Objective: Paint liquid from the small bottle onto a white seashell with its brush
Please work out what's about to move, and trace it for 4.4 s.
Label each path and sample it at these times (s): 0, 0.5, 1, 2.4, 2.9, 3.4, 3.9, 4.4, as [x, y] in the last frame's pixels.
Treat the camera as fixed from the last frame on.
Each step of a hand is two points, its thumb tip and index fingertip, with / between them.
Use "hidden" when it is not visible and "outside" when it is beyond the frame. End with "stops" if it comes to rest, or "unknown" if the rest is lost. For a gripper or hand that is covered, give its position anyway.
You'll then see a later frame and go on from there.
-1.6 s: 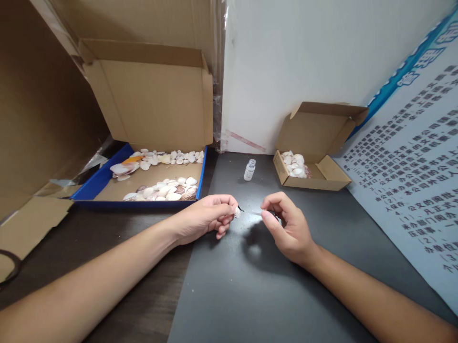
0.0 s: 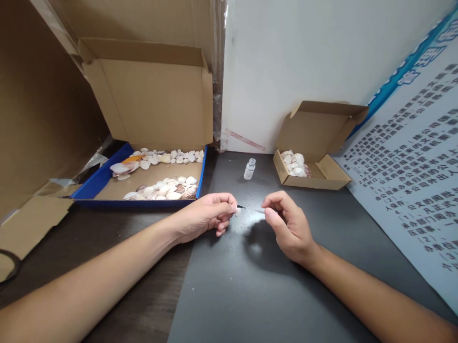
brush with black cap handle: [258, 211] [261, 214] [255, 219] [256, 230] [256, 228] [255, 229] [257, 225] [260, 222]
left hand: [243, 209]/[233, 212] [242, 211]/[234, 213] [239, 212]/[231, 214] [241, 215]/[233, 217] [239, 220]/[232, 219] [238, 220]/[233, 220] [239, 221]/[232, 219] [242, 220]/[234, 222]
right hand: [265, 210]/[264, 212] [259, 216]/[264, 212] [257, 221]/[262, 218] [258, 235]/[269, 236] [260, 230]/[273, 235] [257, 233]/[273, 238] [261, 227]/[273, 233] [263, 225]/[278, 231]

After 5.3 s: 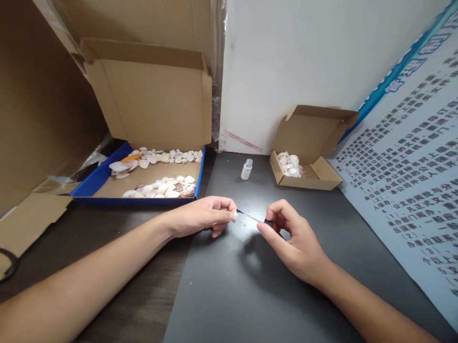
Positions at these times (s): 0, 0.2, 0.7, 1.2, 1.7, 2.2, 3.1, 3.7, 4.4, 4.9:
right hand: [259, 227]/[269, 228] [256, 228]/[265, 229] [257, 224]/[265, 227] [256, 227]/[264, 230] [261, 225]/[270, 230] [261, 222]/[270, 225] [259, 229]/[265, 228] [259, 219]/[262, 229] [255, 225]/[260, 224] [250, 231]/[262, 229]

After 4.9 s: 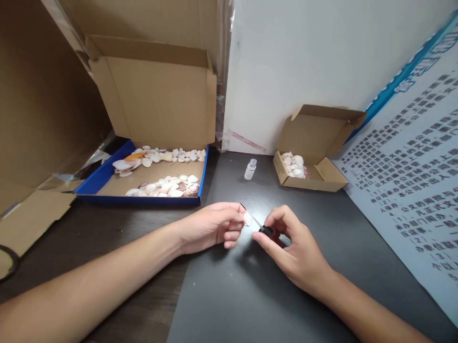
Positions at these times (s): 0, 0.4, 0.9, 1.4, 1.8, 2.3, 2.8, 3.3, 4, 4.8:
small white seashell: [247, 218] [247, 221] [242, 213] [239, 209] [239, 210] [237, 210] [237, 210] [237, 211] [239, 214] [238, 211]
left hand: [249, 218]/[242, 219] [249, 221]/[243, 222] [246, 213]/[238, 215] [243, 206]/[234, 211] [241, 206]/[237, 210] [239, 205]/[237, 206] [241, 204]/[243, 210] [240, 202]/[243, 211] [243, 207]/[243, 213] [241, 209]/[238, 210]
right hand: [255, 232]/[268, 231] [254, 237]/[265, 239] [260, 228]/[269, 227] [259, 225]/[273, 228] [258, 228]/[269, 230] [261, 228]/[271, 230] [261, 227]/[269, 226] [263, 227]/[271, 226] [265, 223]/[272, 222] [262, 228]/[270, 229]

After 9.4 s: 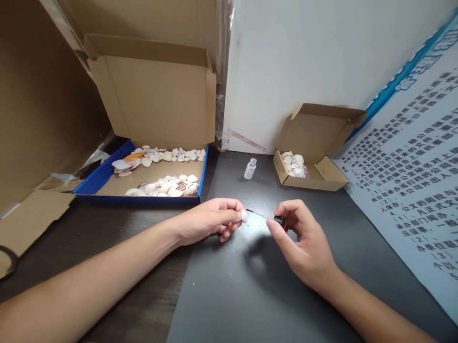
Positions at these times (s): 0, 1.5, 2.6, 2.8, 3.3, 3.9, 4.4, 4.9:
small white seashell: [243, 216] [242, 211] [238, 206] [239, 208] [239, 209] stops
brush with black cap handle: [266, 217] [263, 217] [260, 221] [263, 220] [260, 221] [259, 224] [265, 221] [267, 221]
left hand: [250, 218]/[242, 221] [244, 213]/[240, 215] [239, 208]/[236, 209] [240, 210]/[236, 211] [241, 208]/[236, 214] [243, 210]/[237, 215] stops
right hand: [271, 222]/[277, 222] [270, 218]/[276, 226] [262, 225]/[270, 230] [265, 223]/[272, 227] [262, 221]/[270, 227] [261, 225]/[275, 228] [266, 225]/[281, 226] [266, 225]/[281, 228]

